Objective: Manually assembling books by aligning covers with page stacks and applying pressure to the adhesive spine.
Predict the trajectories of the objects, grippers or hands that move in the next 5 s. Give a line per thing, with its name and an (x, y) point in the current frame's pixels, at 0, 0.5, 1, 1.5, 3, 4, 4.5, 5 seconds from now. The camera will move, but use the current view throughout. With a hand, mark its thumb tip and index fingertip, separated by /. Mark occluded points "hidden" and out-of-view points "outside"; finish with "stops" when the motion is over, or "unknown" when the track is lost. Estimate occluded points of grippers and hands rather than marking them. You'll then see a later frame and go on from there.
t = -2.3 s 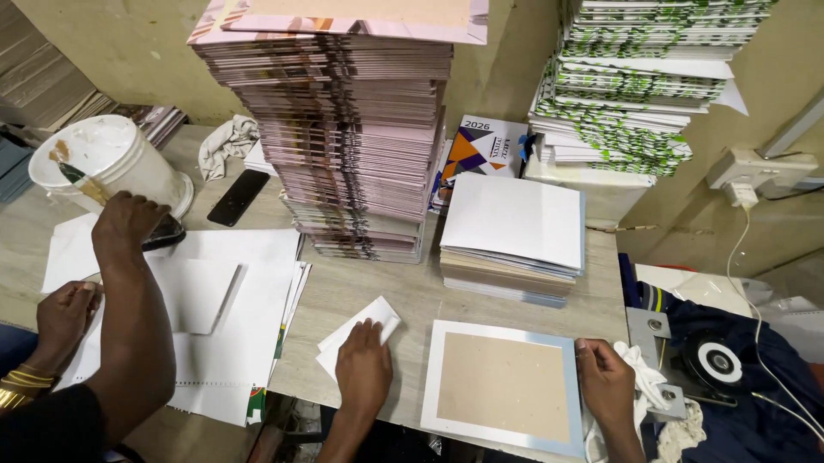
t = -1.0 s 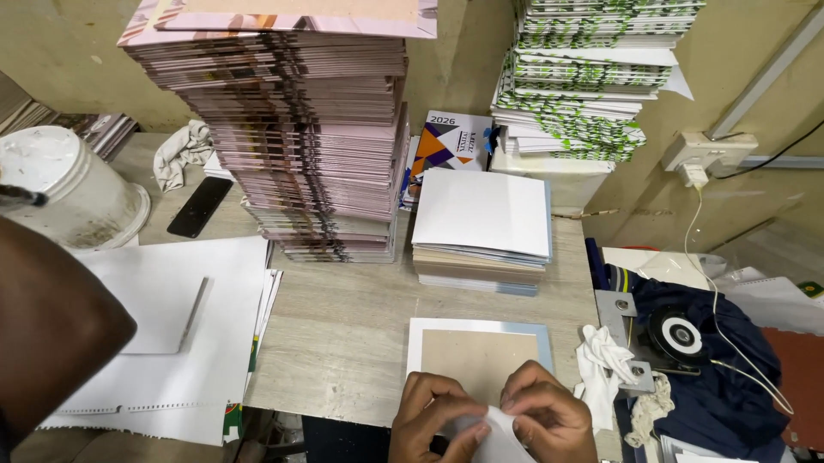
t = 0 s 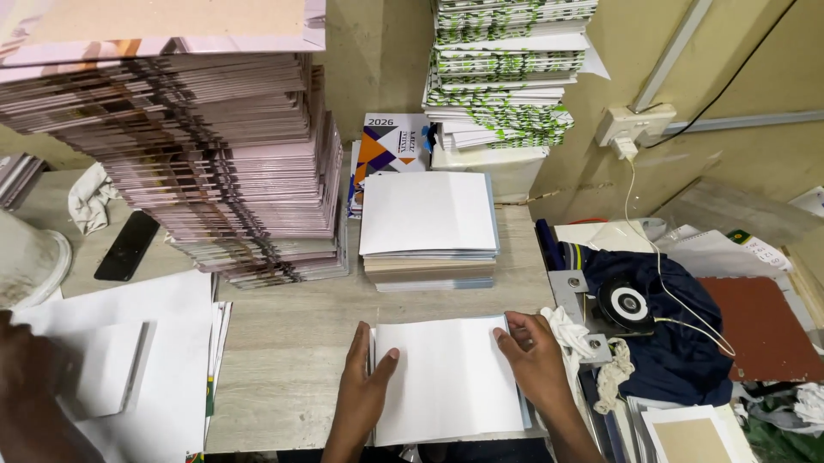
white paper sheet: (445, 379) (447, 405) (460, 414) (466, 421) (445, 377) (439, 358) (451, 359) (437, 375)
white wiping cloth: (566, 334) (566, 334) (566, 334) (566, 334) (549, 337) (359, 440) (381, 422) (445, 388)
left hand: (393, 349)/(361, 322) (372, 369)/(377, 356) (378, 382)/(382, 358) (374, 392)/(389, 367) (489, 371)/(448, 323) (235, 379)/(267, 340) (72, 407)/(164, 372) (398, 336)/(383, 306)
right hand: (497, 330)/(503, 317) (510, 341)/(518, 359) (525, 349)/(529, 359) (538, 358)/(540, 371) (553, 335)/(555, 317) (365, 430)/(368, 436) (369, 398)/(371, 404) (452, 385)/(464, 386)

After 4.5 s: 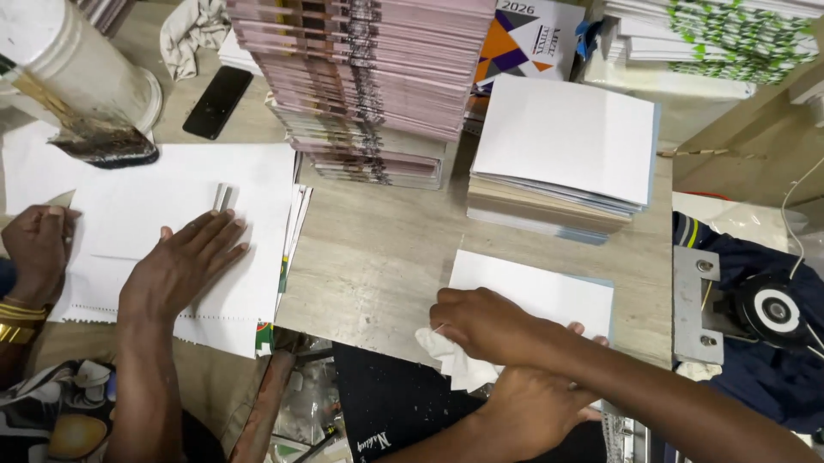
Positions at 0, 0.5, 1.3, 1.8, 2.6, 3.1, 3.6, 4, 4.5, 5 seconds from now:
white paper sheet: (530, 309) (527, 327) (538, 346) (537, 352) (545, 350) (580, 315) hidden hidden hidden hidden
blue-edged printed cover board: hidden hidden hidden hidden hidden (572, 306) (586, 131) (577, 133) (600, 153) (605, 146)
white wiping cloth: (457, 356) (529, 341) (597, 372) (533, 315) (601, 368) (663, 351) stops
bunch of white-lined covers: (566, 141) (566, 141) (566, 141) (566, 141) (566, 141) (566, 141) (566, 141) (566, 141) (608, 161) (615, 154)
stack of blue-edged unlined cover boards: hidden hidden (554, 350) (552, 357) (565, 364) (702, 410) stops
left hand: (160, 252)/(242, 241) (496, 275)/(480, 235) (482, 279)/(483, 272) (471, 277)/(485, 279) (470, 273)/(490, 277) (494, 253)/(515, 254) (530, 162)/(496, 131) (521, 148)/(493, 124) (532, 174)/(493, 141) (549, 147)/(521, 110)
right hand: (445, 327)/(446, 333) (536, 339)/(547, 344) (599, 320)/(609, 326) (550, 272)/(551, 285) (611, 324)/(624, 295) (675, 320)/(649, 298) (688, 198)/(638, 170) (670, 142)/(660, 139) (674, 178)/(686, 155) (661, 174)/(669, 153)

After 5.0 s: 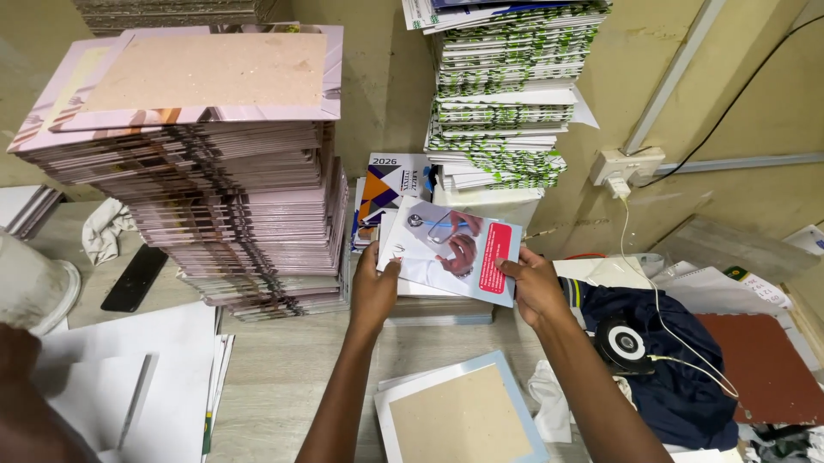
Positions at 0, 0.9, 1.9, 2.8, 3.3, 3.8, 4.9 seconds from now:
blue-edged printed cover board: (453, 251) (445, 253) (447, 256) (474, 311) (475, 393) (474, 393) (465, 441)
bunch of white-lined covers: (444, 260) (432, 264) (431, 269) (441, 312) (455, 371) (459, 384) (449, 427)
left hand: (400, 264)/(380, 242) (390, 264)/(371, 245) (383, 262)/(370, 248) (397, 330)/(368, 287) (413, 385)/(376, 331) (412, 406)/(391, 375) (418, 455)/(405, 430)
right hand: (492, 263)/(497, 246) (478, 264)/(486, 247) (478, 267)/(489, 243) (533, 327)/(531, 297) (530, 391)/(534, 366) (499, 392)/(531, 354) (489, 427)/(515, 421)

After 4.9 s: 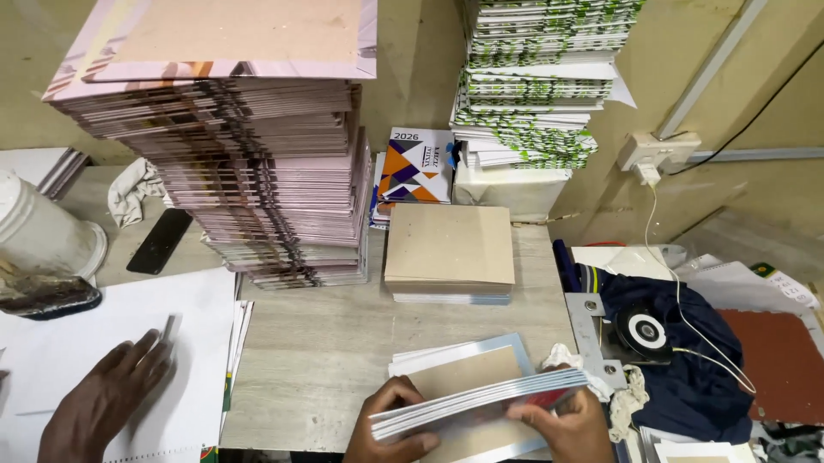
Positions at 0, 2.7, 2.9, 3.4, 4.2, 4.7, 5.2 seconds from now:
bunch of white-lined covers: (479, 401) (487, 371) (468, 352) hidden hidden hidden hidden
stack of blue-edged unlined cover boards: (470, 386) (495, 412) (472, 392) (460, 389) (452, 392) (456, 394) (461, 395)
left hand: (437, 427)/(425, 402) (395, 370)/(391, 361) (435, 434)/(402, 342) (426, 363)/(368, 328) (419, 373)/(408, 336) (384, 390)/(384, 362) (394, 418)/(393, 376)
right hand: (507, 405)/(532, 401) outside/(548, 413) (498, 429)/(534, 348) (498, 376)/(521, 354) (427, 373)/(460, 392) (546, 378)/(535, 367) (542, 390)/(521, 373)

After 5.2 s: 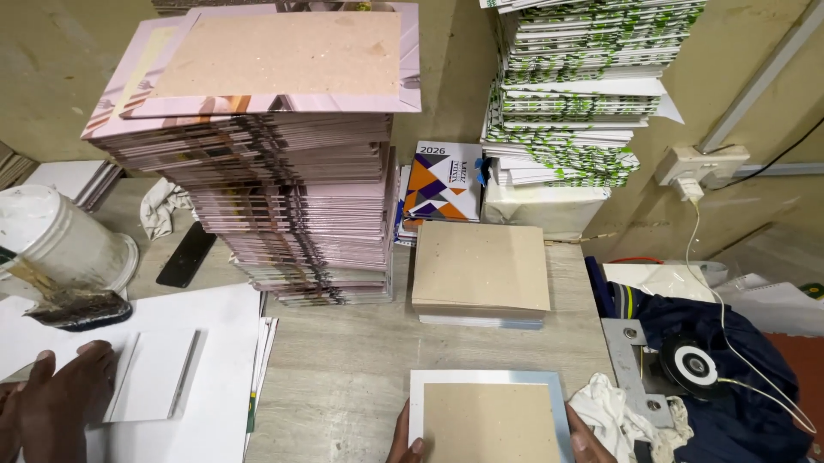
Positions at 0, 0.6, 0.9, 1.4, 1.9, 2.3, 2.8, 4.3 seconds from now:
left hand: (419, 441)/(416, 394) (417, 433)/(410, 387) (414, 421)/(408, 386) (264, 404)/(281, 372) (383, 418)/(388, 402) (379, 414)/(387, 407) (343, 425)/(359, 414) outside
right hand: (577, 421)/(552, 398) (564, 418)/(561, 394) (576, 404)/(565, 394) (575, 389)/(565, 392) (579, 361)/(571, 365) (574, 357)/(571, 360) (581, 364)/(576, 365) outside

